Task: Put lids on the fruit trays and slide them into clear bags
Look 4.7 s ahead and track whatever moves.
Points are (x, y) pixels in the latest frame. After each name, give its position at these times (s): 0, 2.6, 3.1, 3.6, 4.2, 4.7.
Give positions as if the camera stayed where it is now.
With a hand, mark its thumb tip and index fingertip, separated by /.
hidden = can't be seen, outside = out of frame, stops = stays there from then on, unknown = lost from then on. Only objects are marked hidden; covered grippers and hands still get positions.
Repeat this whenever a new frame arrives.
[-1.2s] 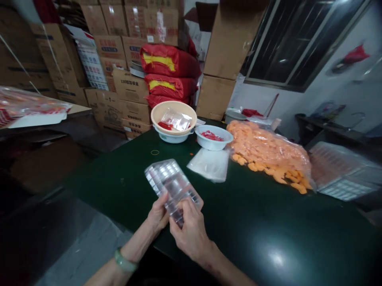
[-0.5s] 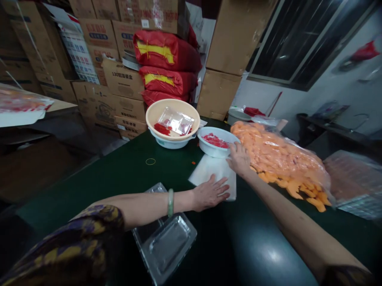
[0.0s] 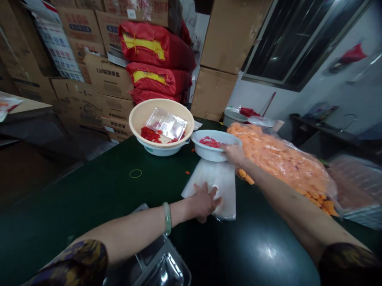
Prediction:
light blue basin of red packets: (216, 145) (316, 253) stops
stack of clear plastic bags: (213, 188) (210, 179) stops
right hand: (224, 154)/(223, 153) (204, 160)/(203, 162) (210, 160)/(211, 161) (206, 167)/(207, 170) (207, 166)/(207, 168) (225, 166)/(229, 163)

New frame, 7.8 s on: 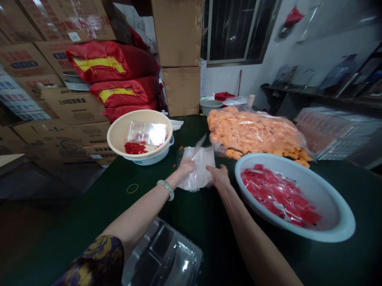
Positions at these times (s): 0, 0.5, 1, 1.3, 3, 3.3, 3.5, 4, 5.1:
stack of clear plastic bags: (196, 168) (198, 160) (198, 166) (200, 167) hidden hidden (198, 171) (197, 195) (205, 197)
left hand: (196, 155)/(197, 156) (198, 155)/(199, 161) (196, 162)/(197, 162) (194, 167)/(196, 164) unknown
right hand: (205, 166)/(211, 162) (188, 174)/(189, 161) (202, 166)/(204, 162) (206, 168)/(208, 168) unknown

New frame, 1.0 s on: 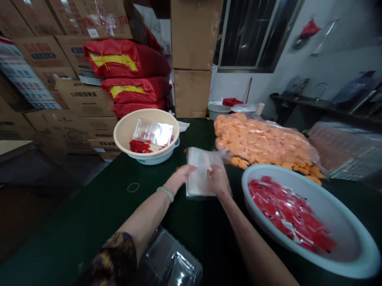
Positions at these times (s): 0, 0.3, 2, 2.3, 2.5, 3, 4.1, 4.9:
stack of clear plastic bags: (204, 172) (204, 173) hidden hidden (203, 178) (201, 203) (209, 206) (209, 207)

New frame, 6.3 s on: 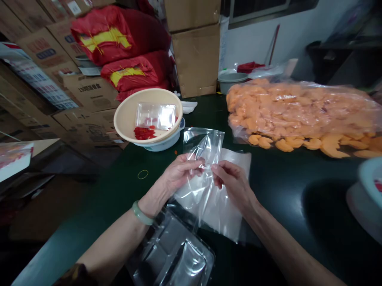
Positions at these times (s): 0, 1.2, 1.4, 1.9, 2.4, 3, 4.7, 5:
sheaf of clear plastic bags: (198, 171) (155, 212) (134, 184) (216, 189) (203, 188) (195, 192) (187, 173) (197, 176)
left hand: (202, 164)/(194, 165) (176, 171)/(173, 174) (155, 151)/(151, 149) (224, 175)/(220, 178) (213, 165)/(207, 167) (195, 168)/(197, 163) (187, 153)/(182, 154) unknown
right hand: (212, 166)/(216, 175) (239, 168)/(240, 167) (255, 171)/(259, 176) (242, 174)/(245, 180) (214, 176)/(209, 177) (213, 168)/(210, 176) (229, 168)/(225, 165) (242, 183)/(247, 191)

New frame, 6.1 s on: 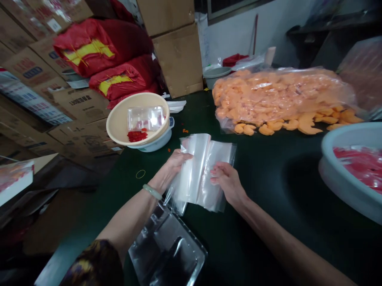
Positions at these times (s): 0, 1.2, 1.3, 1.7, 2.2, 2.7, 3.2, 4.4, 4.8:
sheaf of clear plastic bags: (190, 171) (186, 167) (186, 166) (203, 178) (315, 275) (307, 270) (298, 265) (302, 271) (290, 261)
left hand: (195, 158)/(191, 157) (185, 154)/(190, 155) unknown
right hand: (215, 167)/(214, 166) (200, 158)/(202, 154) (203, 151)/(202, 150) (228, 156)/(217, 152) (330, 244)/(341, 254) (365, 261)/(361, 231) (334, 278)/(321, 269) (335, 275)/(328, 257) (335, 277)/(330, 261)

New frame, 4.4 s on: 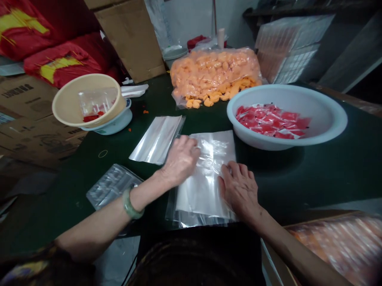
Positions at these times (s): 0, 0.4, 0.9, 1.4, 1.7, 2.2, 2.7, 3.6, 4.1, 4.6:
sheaf of clear plastic bags: (204, 179) (204, 179) (208, 178) (202, 180) (193, 179) (184, 177) (185, 177) (205, 179) (197, 178) (184, 178)
left hand: (199, 159)/(202, 161) (212, 159)/(214, 147) (214, 174)/(214, 172) unknown
right hand: (222, 177)/(223, 170) (222, 178)/(223, 172) (233, 173)/(236, 166) (197, 178)/(194, 171) (197, 164)/(204, 159) (197, 158)/(204, 164) (202, 160)/(200, 162) (220, 173)/(220, 176) (198, 174)/(195, 173) (191, 165)/(201, 167)

